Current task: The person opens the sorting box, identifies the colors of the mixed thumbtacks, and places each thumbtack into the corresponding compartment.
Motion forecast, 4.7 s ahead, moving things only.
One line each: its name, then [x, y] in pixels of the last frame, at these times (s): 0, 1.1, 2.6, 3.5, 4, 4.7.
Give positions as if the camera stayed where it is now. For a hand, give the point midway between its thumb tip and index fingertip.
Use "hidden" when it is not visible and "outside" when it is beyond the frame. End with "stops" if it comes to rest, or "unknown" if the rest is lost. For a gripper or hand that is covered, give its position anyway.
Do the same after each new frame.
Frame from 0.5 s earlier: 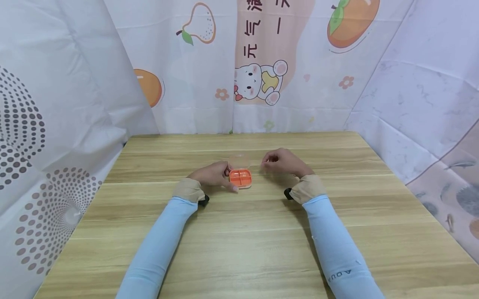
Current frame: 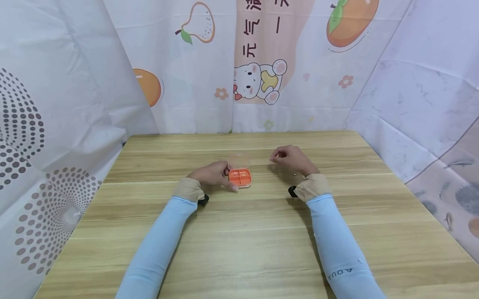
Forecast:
green thumbtack: hidden [284, 161] [295, 144] [287, 154] [285, 157] [282, 157]
right hand: [276, 160] [291, 158] [303, 143] [294, 153] [292, 155] [288, 157]

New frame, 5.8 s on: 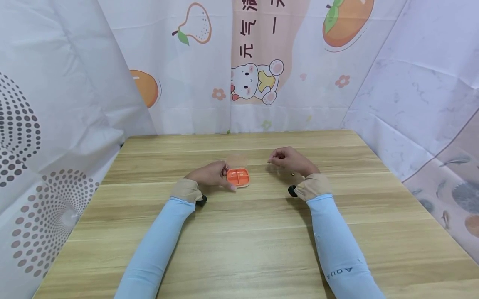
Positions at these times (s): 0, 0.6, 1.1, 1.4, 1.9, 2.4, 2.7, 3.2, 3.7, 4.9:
green thumbtack: [269, 162] [265, 163] [262, 164] [258, 165] [253, 167] [247, 170] [244, 172] [239, 174] [237, 176] hidden
right hand: [274, 161] [271, 162] [267, 163] [263, 165] [259, 166] [252, 171] [249, 174] [244, 177] stops

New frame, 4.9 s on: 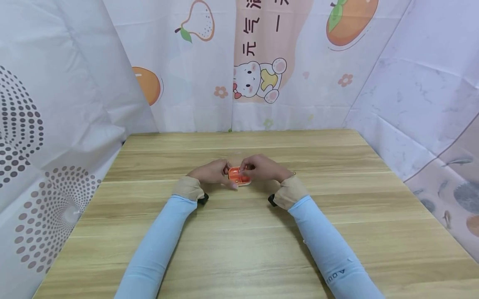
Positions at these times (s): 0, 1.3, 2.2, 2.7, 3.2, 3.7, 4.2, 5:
dark brown thumbtack: [295, 173] [295, 173] [295, 173] [294, 172] [292, 170] [295, 143] [290, 146] [285, 159]
right hand: [245, 175] [284, 167] [300, 171] [301, 172] [301, 171] [301, 145] [297, 147] [291, 158]

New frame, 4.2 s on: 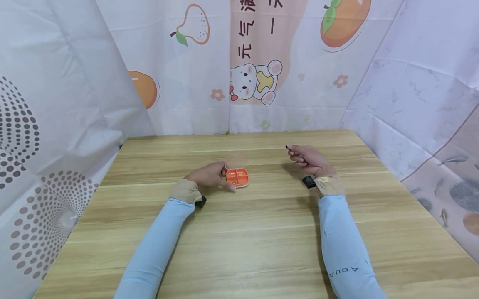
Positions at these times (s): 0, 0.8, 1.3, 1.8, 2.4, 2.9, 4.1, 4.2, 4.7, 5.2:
dark brown thumbtack: [287, 147] [282, 160] [277, 163] [273, 163] [268, 164] [264, 166] [257, 168] [256, 168] [252, 170] [250, 171]
right hand: [294, 148] [288, 159] [283, 161] [279, 162] [274, 163] [270, 164] [262, 167] [261, 167] [257, 170] [255, 171]

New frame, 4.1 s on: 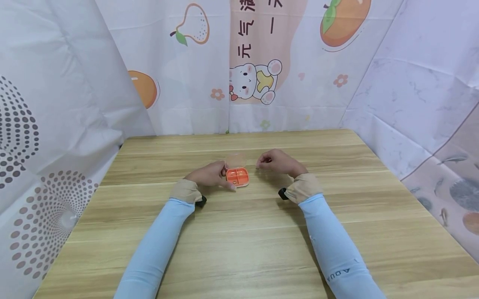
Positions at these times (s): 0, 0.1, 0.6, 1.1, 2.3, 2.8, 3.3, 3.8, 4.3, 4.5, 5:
dark brown thumbtack: [257, 168] [256, 168] [252, 170] [250, 170] [243, 175] [242, 177] [242, 181] stops
right hand: [262, 167] [261, 167] [257, 170] [255, 171] [248, 176] [246, 179] [247, 181] [248, 168] [246, 155] [247, 157] [248, 167]

